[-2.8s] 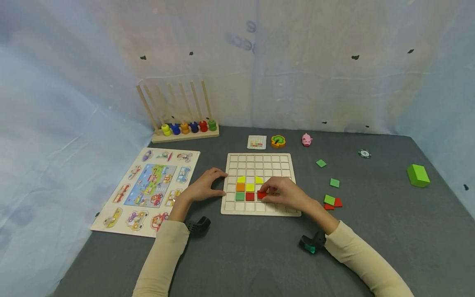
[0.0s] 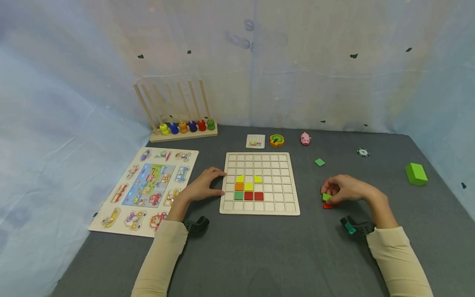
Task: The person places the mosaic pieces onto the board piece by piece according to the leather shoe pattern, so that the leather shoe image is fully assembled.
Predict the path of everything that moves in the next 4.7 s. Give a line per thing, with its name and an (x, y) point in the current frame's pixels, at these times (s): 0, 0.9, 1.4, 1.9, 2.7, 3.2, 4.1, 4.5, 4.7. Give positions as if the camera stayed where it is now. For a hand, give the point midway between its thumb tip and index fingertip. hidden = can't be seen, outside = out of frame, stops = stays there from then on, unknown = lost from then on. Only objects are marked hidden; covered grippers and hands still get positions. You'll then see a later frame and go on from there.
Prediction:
light green square tile: (327, 197) (285, 191) (269, 197) stops
green square tile: (333, 182) (333, 182) (333, 182) (333, 182) (333, 182) (333, 182) (333, 181) (321, 180) (312, 182)
right hand: (323, 199) (279, 192) (266, 200) (266, 200) (295, 183) (315, 180) (331, 180) (318, 181) (308, 183)

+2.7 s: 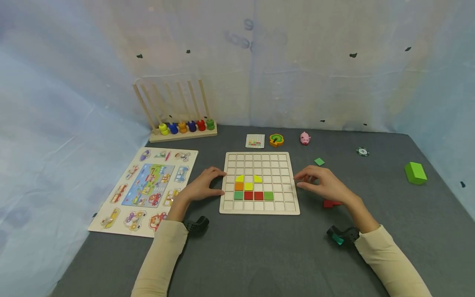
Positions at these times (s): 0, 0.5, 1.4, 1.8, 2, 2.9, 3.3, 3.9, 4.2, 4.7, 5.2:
green square tile: (333, 181) (333, 181) (333, 180) (321, 179) (312, 181) (279, 195) stops
right hand: (295, 183) (314, 179) (330, 179) (318, 181) (308, 183) (278, 199) (278, 200) (294, 189) (311, 189) (322, 190) (319, 168)

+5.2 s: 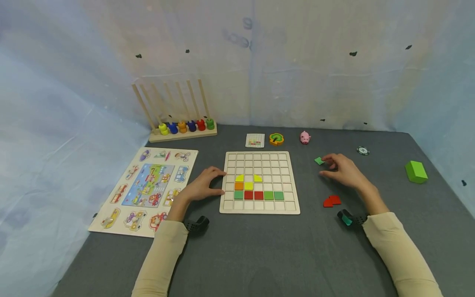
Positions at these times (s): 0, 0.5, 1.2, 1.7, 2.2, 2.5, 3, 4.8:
green square tile: (319, 161) (319, 161) (277, 175) (258, 187) stops
red square tile: (335, 200) (335, 200) (335, 200) (335, 200) (335, 200) (335, 200) hidden (328, 192)
right hand: (320, 167) (317, 162) (274, 176) (258, 189) (257, 191) (257, 189) (277, 177) (324, 193)

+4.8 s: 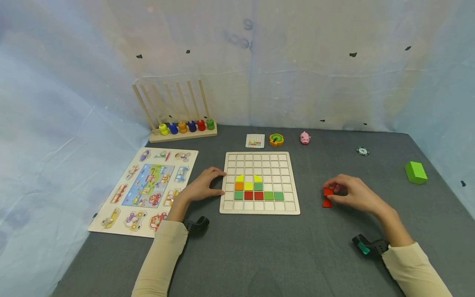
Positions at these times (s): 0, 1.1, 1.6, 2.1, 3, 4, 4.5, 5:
red square tile: (328, 192) (269, 187) stops
red slant-edged tile: (327, 204) (327, 204) (327, 204) (327, 203) (327, 202) (310, 192) (292, 184) (278, 185)
right hand: (324, 194) (268, 191) (266, 190) (271, 185) (317, 203) (307, 196) (289, 186) (276, 184)

